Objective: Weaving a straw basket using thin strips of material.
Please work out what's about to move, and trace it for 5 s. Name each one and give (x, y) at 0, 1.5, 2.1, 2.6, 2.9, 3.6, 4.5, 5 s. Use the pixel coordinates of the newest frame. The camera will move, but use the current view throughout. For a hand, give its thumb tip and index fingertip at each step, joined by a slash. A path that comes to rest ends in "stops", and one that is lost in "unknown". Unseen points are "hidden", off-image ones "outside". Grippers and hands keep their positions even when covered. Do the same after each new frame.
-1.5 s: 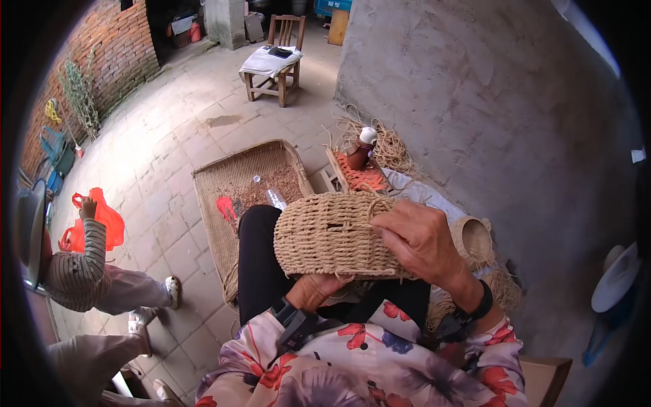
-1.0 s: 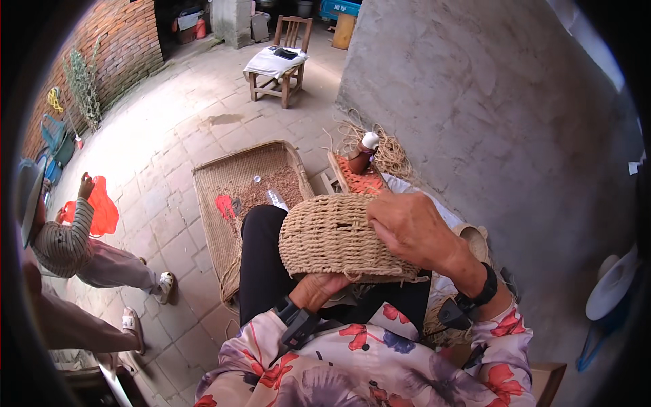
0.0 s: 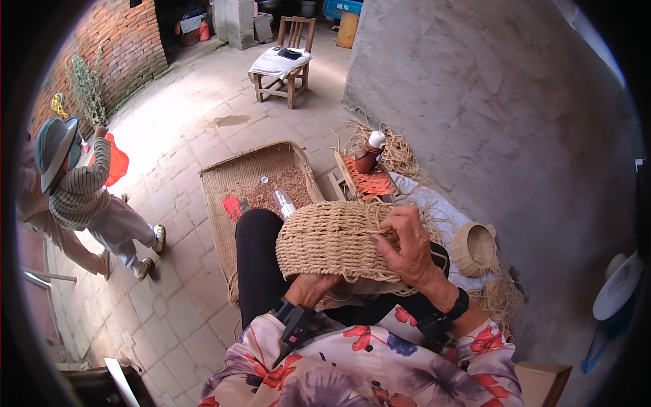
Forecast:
oval woven straw basket: (346, 241) (339, 262) (348, 255) (337, 254) (348, 254) stops
long twisted straw strand: (376, 233) (380, 262) (364, 256) (380, 235) (385, 224) (439, 255) (218, 249) (358, 208)
left hand: (322, 245)/(341, 237) (340, 264)/(351, 258) (355, 267)/(367, 262) (323, 310)/(327, 311) (360, 261)/(355, 228) (329, 216)/(325, 243) (167, 168)/(174, 180) (363, 218)/(361, 243)
right hand: (377, 236)/(383, 225) (378, 264)/(380, 260) (367, 251)/(369, 250) (401, 262)/(395, 240) (412, 277)/(402, 246) (472, 233)/(480, 218) (438, 241)/(436, 239) (372, 208)/(362, 213)

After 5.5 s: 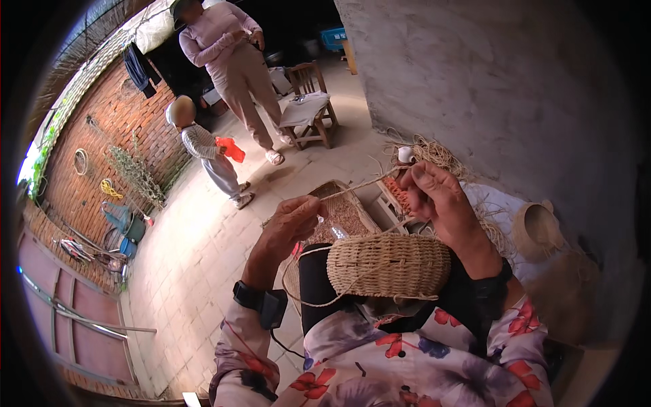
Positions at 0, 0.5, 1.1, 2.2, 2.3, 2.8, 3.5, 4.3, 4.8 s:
long twisted straw strand: (361, 184) (371, 205) (540, 146) (434, 235) (408, 254) (432, 250) (402, 261) (389, 297) (389, 300)
left hand: (313, 198)/(323, 215) (294, 221)/(305, 235) (357, 223)/(358, 207) (375, 258)/(373, 255) (397, 268)/(394, 262) (373, 335)/(394, 328) (395, 257)/(395, 268) (387, 299)/(384, 302) (386, 300)/(382, 310)
right hand: (418, 169)/(406, 186) (462, 196)/(457, 199) (494, 198)/(486, 200) (476, 227)/(476, 212) (408, 267)/(408, 245) (436, 247)/(437, 249) (404, 267)/(403, 260) (399, 300)/(398, 295) (395, 301)/(395, 297)

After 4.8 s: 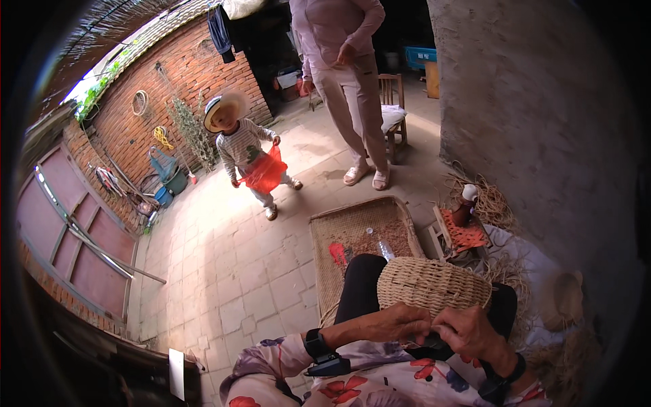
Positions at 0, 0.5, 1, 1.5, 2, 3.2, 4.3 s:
long twisted straw strand: (432, 327) (427, 327) (423, 325) (419, 327) (439, 292) (512, 282) (486, 285)
left hand: (430, 326)/(421, 335) (419, 332)/(415, 330) (416, 327)/(412, 328) (409, 336)/(410, 327) (428, 323)/(434, 327) (415, 319)/(432, 308) (423, 301)/(440, 305)
right hand: (437, 329)/(440, 325) (429, 331)/(432, 327) (424, 331)/(428, 327) (433, 328)/(436, 323) (436, 299)/(435, 292) (576, 258)/(576, 261) (457, 311)/(456, 305)

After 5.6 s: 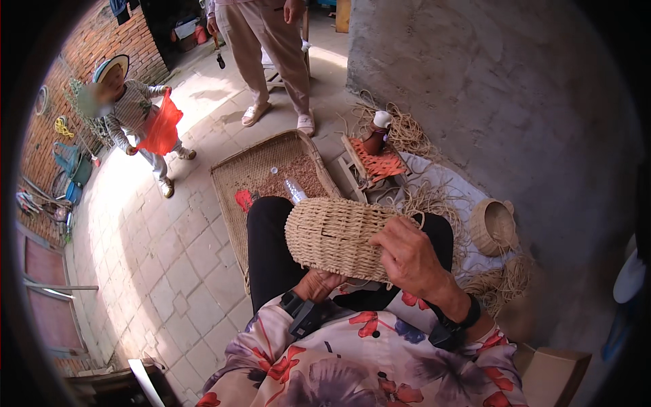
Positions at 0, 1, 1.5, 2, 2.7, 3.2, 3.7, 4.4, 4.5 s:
long twisted straw strand: (417, 217) (419, 220) (412, 216) (421, 221) (436, 229) (434, 225) stops
right hand: (387, 252)/(379, 241) (388, 257)/(376, 243) (381, 243)/(379, 237) (393, 259)/(398, 255) (387, 263)/(384, 259) (385, 244)/(385, 241) (383, 244)/(381, 241) (370, 240)/(367, 238) (371, 241)/(368, 239)

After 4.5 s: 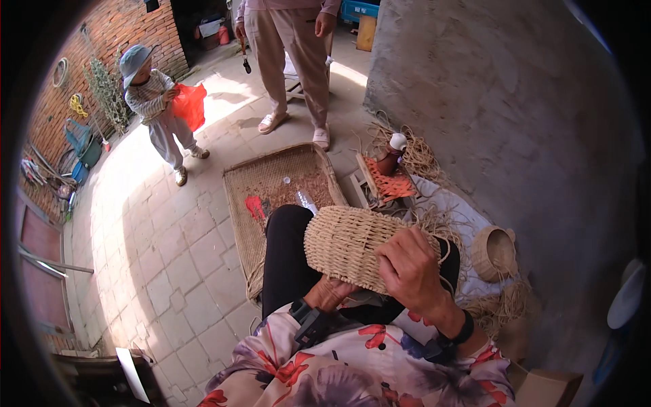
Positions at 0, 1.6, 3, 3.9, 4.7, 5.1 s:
oval woven straw basket: (368, 250) (373, 254) (377, 246) (385, 248) stops
long twisted straw strand: (445, 245) (389, 244) (432, 264) (432, 263) (402, 246) (422, 253)
left hand: (358, 284)/(367, 265) (368, 252)/(368, 243) (359, 245)/(356, 234) (332, 232)/(331, 227) (335, 238)/(331, 231) (323, 226)/(318, 225)
right hand: (387, 256)/(386, 254) (392, 247)/(397, 243) (400, 287)/(407, 287) (397, 285)/(404, 289) (412, 238)/(421, 237) (439, 234)/(445, 235)

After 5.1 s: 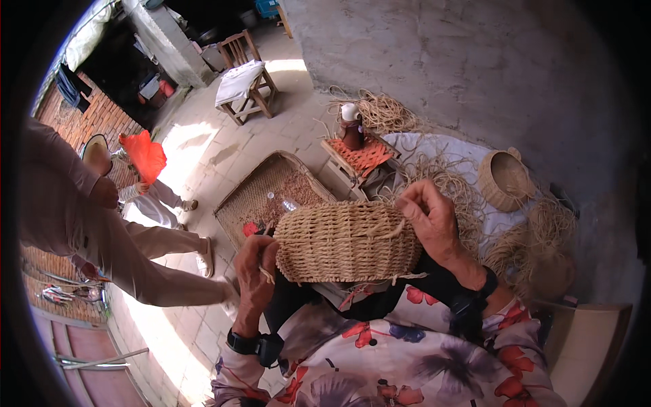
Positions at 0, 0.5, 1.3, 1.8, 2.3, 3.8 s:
long twisted straw strand: (387, 234) (258, 243) (324, 277) (328, 271) (316, 269) (378, 236)
left hand: (276, 246)/(273, 247) (231, 244)/(235, 241) (336, 251)/(331, 234) (350, 246)/(350, 234) (341, 239)/(340, 231) (289, 246)/(283, 209)
right hand: (398, 205)/(407, 203) (425, 200)/(426, 202) (390, 240)/(391, 231) (388, 243)/(391, 239) (385, 243)/(390, 236) (378, 243)/(381, 233)

